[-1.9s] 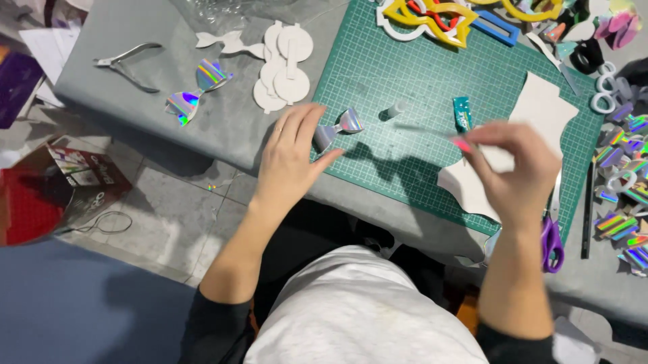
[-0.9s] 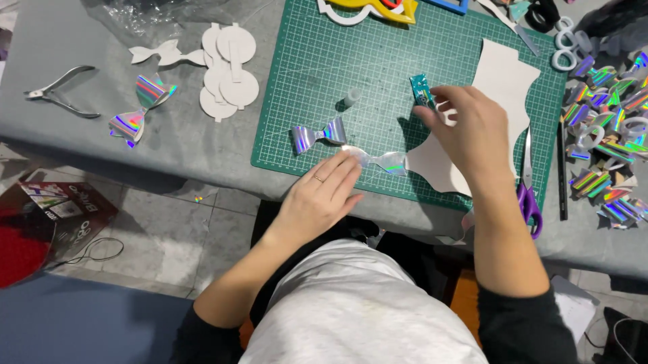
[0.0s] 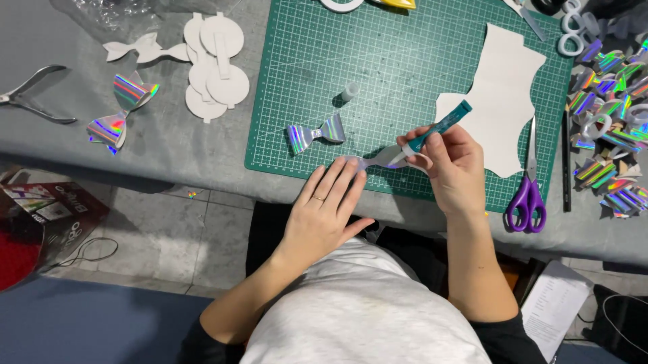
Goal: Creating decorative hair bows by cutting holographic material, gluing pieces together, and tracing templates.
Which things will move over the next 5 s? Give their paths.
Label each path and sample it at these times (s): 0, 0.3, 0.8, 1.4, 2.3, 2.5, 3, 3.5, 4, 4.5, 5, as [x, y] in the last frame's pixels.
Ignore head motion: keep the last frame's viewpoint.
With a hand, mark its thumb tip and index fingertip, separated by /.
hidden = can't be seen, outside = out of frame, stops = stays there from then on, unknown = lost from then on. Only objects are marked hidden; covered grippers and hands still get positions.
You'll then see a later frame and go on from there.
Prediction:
folded holographic bow loop: [316, 132] [316, 132] [316, 132] [316, 132] [316, 132] [316, 132] [316, 132] [316, 132] [320, 133] [363, 161] [367, 162]
flat holographic bow tail piece: [370, 162] [369, 160] [367, 158] [368, 157] [369, 156] [369, 156] [374, 159] [363, 177] [344, 209] [367, 177] [368, 158]
teal glue tube: [433, 131] [422, 134] [412, 144] [411, 142] [416, 143] [417, 144] [437, 74] [422, 75] stops
left hand: [372, 220]/[361, 173] [376, 220]/[363, 171] [378, 218]/[365, 166] [379, 216]/[365, 165] [379, 216]/[366, 164] [378, 216]/[366, 164] [364, 208]/[355, 161] [337, 192]/[343, 174] [317, 214]/[321, 200] [347, 181]/[343, 170] [356, 162]/[352, 163]
right hand: [430, 134]/[421, 131] [408, 142]/[407, 134] [399, 147]/[399, 142] [398, 145]/[399, 142] [404, 144]/[406, 140] [405, 144]/[408, 140] [434, 82]/[437, 67] [370, 127]/[374, 102] [349, 151]/[346, 133] [396, 209]/[389, 142] [387, 155]/[386, 147]

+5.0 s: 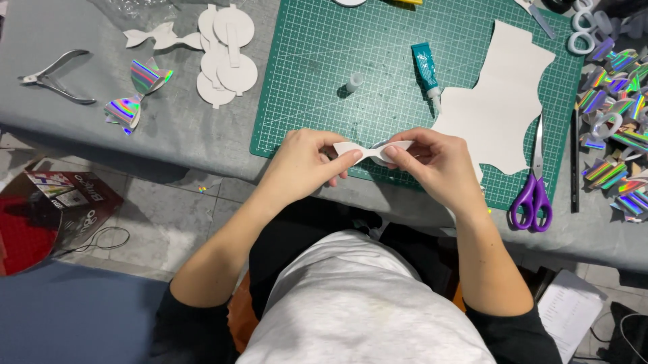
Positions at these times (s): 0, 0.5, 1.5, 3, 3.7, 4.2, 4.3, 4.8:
left hand: [359, 154]/[355, 156] [354, 153]/[343, 162] [352, 156]/[340, 152] [352, 157]/[340, 147] [345, 181]/[353, 154] [343, 191]/[352, 152] [343, 190]/[351, 152] [343, 191]/[349, 157]
right hand: [390, 150]/[389, 143] [378, 150]/[381, 141] [369, 157]/[378, 145] [374, 163]/[368, 155] [383, 171]/[368, 157] [384, 171]/[367, 158] [385, 171]/[368, 158] [401, 168]/[367, 159]

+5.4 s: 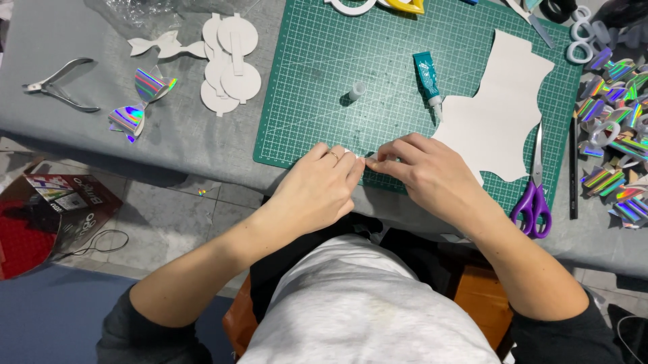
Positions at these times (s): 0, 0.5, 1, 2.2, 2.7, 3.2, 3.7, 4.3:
left hand: [347, 194]/[353, 159] [340, 198]/[352, 156] [334, 195]/[353, 158] [338, 189]/[359, 156] [338, 191]/[358, 157] [337, 191]/[358, 158] [335, 188]/[357, 158] [344, 187]/[366, 157]
right hand: [403, 171]/[372, 162] [398, 174]/[375, 162] [399, 176]/[372, 163] [408, 176]/[371, 160] [404, 175]/[368, 162] [412, 174]/[374, 160] [407, 175]/[371, 161] [416, 175]/[379, 161]

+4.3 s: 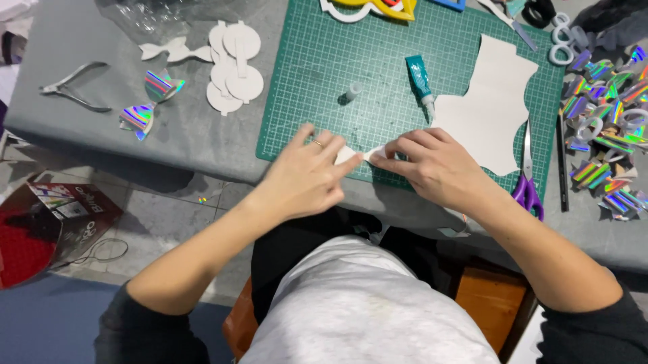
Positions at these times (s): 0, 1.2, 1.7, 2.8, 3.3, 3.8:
folded holographic bow loop: hidden hidden [366, 155] [171, 115] stops
flat holographic bow tail piece: [366, 156] [362, 154] [363, 152] [172, 115] stops
teal glue tube: [420, 82] [420, 82] [420, 82] [420, 82] [417, 79] [441, 72]
small translucent glue cap: [352, 92] [352, 92] [352, 92] [352, 92] [352, 92] [367, 99]
left hand: [340, 184]/[360, 153] [345, 175]/[350, 152] [349, 156]/[353, 148] [178, 127]/[160, 117] [282, 126]/[259, 100] [373, 109]/[369, 93]
right hand: [408, 172]/[373, 159] [385, 167]/[375, 152] [379, 167]/[375, 143] [425, 117]/[427, 100] [408, 101]/[432, 73] [438, 76]/[444, 71]

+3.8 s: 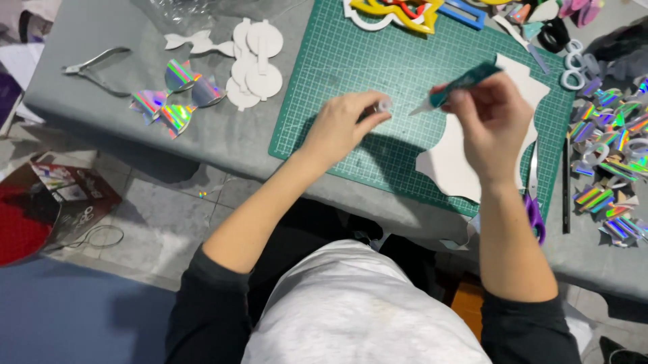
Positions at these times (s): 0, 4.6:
left hand: [388, 115]/[385, 100] outside

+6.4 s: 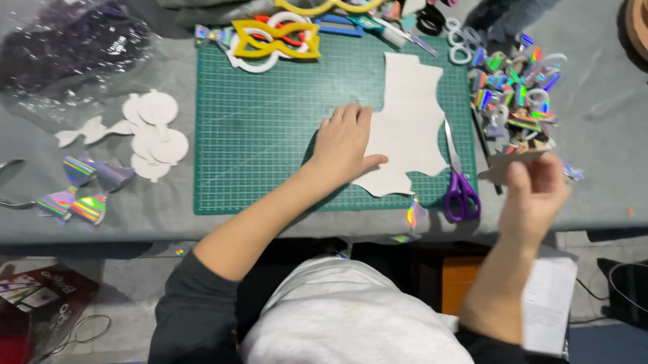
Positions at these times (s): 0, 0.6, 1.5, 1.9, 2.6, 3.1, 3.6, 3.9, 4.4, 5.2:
white-backed sheet with scalloped edges: [403, 129] [386, 165] [344, 219] stops
tan butterfly template: [509, 166] [483, 185] [347, 159] [351, 165] [354, 169] [356, 170] stops
left hand: [380, 160]/[368, 109] [348, 169]/[343, 151] [317, 216]/[297, 190] [339, 196]/[332, 170] [342, 194]/[337, 156] [345, 186]/[335, 142] [348, 182]/[337, 151] stops
right hand: [513, 166]/[525, 162] [489, 187]/[495, 177] [347, 163]/[348, 142] [365, 179]/[381, 142] [365, 182]/[384, 143] [367, 187]/[386, 148] [368, 187]/[388, 155] [371, 189]/[391, 157] [377, 191]/[392, 162] [378, 191]/[393, 165]

